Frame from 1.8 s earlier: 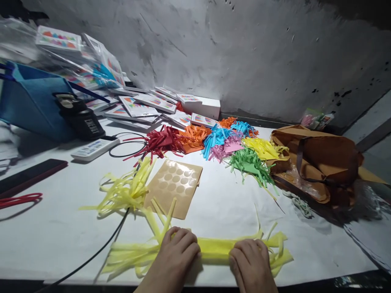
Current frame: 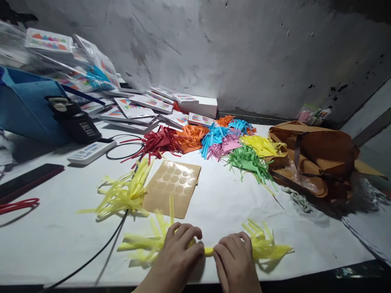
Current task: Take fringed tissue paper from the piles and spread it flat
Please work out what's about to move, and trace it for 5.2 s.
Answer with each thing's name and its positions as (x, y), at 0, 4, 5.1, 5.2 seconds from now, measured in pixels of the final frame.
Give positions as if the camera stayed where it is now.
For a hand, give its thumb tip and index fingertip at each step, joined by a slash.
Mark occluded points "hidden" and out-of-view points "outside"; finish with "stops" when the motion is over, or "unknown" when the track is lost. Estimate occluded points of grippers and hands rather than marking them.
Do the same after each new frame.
yellow fringed tissue sheet: (208, 251) hidden (295, 237) (292, 251)

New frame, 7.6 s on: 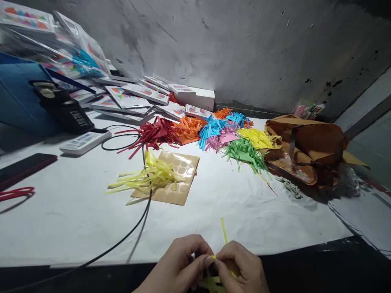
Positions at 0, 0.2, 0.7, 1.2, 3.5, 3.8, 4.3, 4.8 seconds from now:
yellow fringed tissue sheet: (215, 269) (219, 269) (213, 270) (214, 270) (155, 161) stops
left hand: (217, 253)/(211, 266) (216, 255)/(210, 268) (211, 257)/(209, 272) (212, 257)/(210, 273) (240, 180)/(246, 175) (243, 156)/(242, 153) (229, 156)/(234, 153) (227, 152)/(228, 149)
right hand: (218, 262)/(217, 270) (217, 264)/(215, 261) (217, 266)/(214, 273) (219, 264)/(216, 271) unknown

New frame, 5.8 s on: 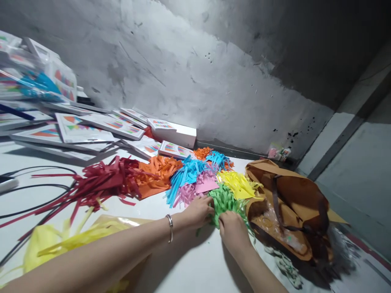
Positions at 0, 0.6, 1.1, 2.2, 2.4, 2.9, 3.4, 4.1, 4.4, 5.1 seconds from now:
green fringed tissue sheet: hidden hidden hidden hidden hidden (234, 210) (236, 207) (334, 247) (283, 280) hidden
pile of green fringed tissue: (227, 203) (227, 203) (227, 203) (227, 203) (227, 203) (226, 197) (227, 196) (221, 184) (228, 199) (228, 199)
left hand: (215, 219)/(215, 214) (207, 203)/(204, 202) (207, 217)/(205, 220) (220, 219)/(217, 219) (219, 218)/(217, 218) (227, 220)/(225, 220) (232, 208)/(229, 205) (225, 172)/(223, 171) (269, 272)/(270, 233) outside
right hand: (224, 218)/(221, 222) (211, 217)/(216, 215) (219, 219)/(219, 218) (228, 225)/(225, 227) (229, 222)/(226, 227) (235, 213)/(235, 219) (242, 211)/(242, 218) (366, 269)/(381, 273) (292, 279)/(298, 261) unknown

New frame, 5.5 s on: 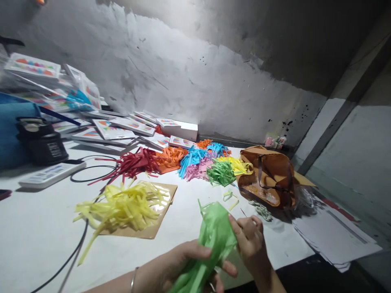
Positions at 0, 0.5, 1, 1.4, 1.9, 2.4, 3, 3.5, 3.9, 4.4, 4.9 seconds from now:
green fringed tissue sheet: (213, 238) (202, 234) (193, 249) (193, 249) (192, 252) (197, 257) (199, 261) (196, 264) (197, 260) (192, 255) (195, 264)
left hand: (212, 248)/(226, 266) (152, 234)/(152, 238) (189, 269)/(195, 275) (184, 269)/(193, 276) (186, 265)/(191, 273) (190, 278)/(193, 278) (188, 267)/(191, 278) (181, 260)/(184, 271) (183, 245)/(182, 252) (192, 256)/(190, 263) (180, 246)/(177, 255)
right hand: (241, 226)/(233, 215) (217, 249)/(207, 245) (214, 267)/(203, 266) (208, 269)/(204, 262) (207, 261)/(200, 257) (215, 264)/(204, 256) (252, 265)/(256, 242) (219, 258)/(207, 257) (213, 242)/(209, 239) (199, 253)/(192, 254) (217, 243)/(215, 251)

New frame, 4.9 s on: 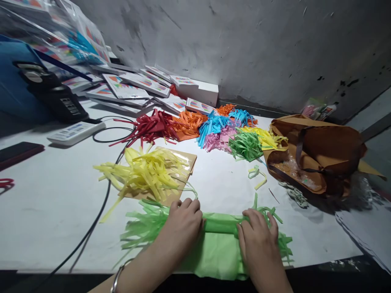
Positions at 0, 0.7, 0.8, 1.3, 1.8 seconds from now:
left hand: (201, 217)/(198, 225) (207, 228)/(205, 236) (206, 230)/(203, 238) (202, 224)/(204, 227) (206, 227)/(208, 232)
right hand: (242, 223)/(239, 230) (219, 234)/(212, 234) (227, 238)/(217, 236) (236, 230)/(230, 236) (217, 231)/(213, 238)

